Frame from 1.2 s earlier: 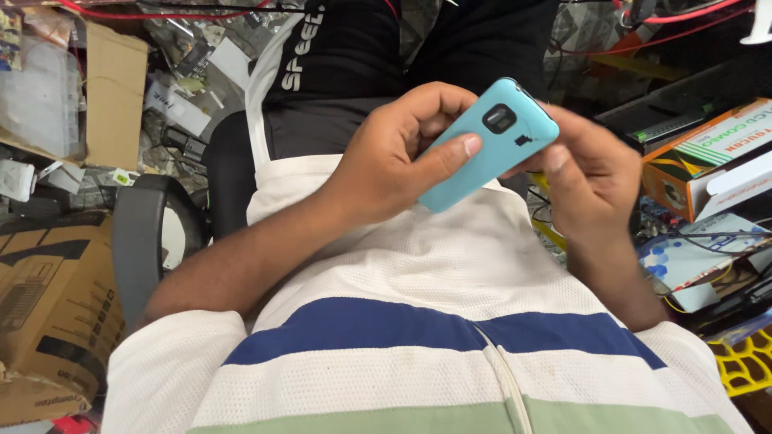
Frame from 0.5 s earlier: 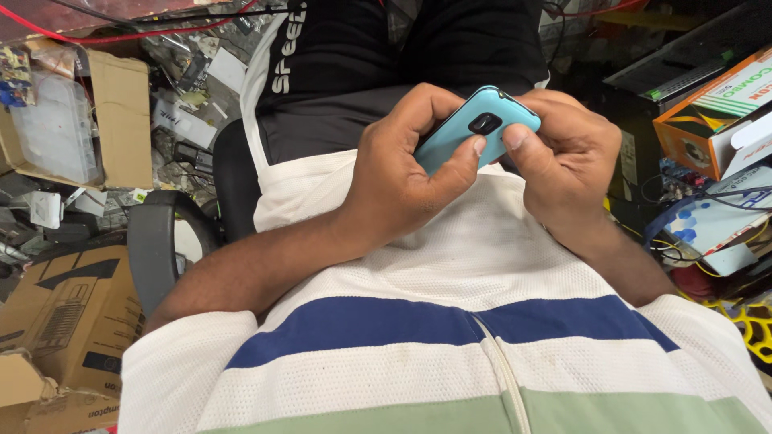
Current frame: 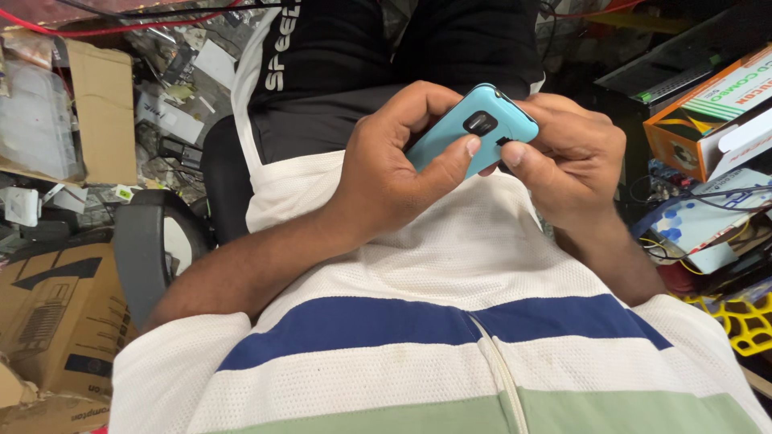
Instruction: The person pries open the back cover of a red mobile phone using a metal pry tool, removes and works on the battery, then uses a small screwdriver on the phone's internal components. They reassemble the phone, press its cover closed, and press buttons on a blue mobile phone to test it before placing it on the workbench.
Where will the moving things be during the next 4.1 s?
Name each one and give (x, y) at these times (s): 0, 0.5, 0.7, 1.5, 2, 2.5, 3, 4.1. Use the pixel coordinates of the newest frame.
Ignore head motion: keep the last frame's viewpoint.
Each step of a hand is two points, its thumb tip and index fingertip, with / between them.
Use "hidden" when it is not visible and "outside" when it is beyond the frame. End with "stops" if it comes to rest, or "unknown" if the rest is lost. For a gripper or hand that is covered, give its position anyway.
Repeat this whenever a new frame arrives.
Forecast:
light blue keypad phone: (468, 135) (471, 144) (461, 154) (479, 41) (470, 90) (460, 95) (483, 87) (415, 87)
left hand: (472, 145)/(470, 125) (470, 177)/(467, 126) (463, 171)/(459, 139) (468, 129)/(449, 69) (436, 101)/(407, 24) (443, 112)/(423, 71) (477, 133)/(463, 47) (411, 99)/(393, 93)
right hand: (507, 147)/(492, 110) (508, 162)/(495, 124) (485, 177)/(479, 135) (449, 156)/(500, 54) (473, 143)/(455, 98) (489, 124)/(449, 105) (505, 108)/(454, 103) (441, 103)/(409, 89)

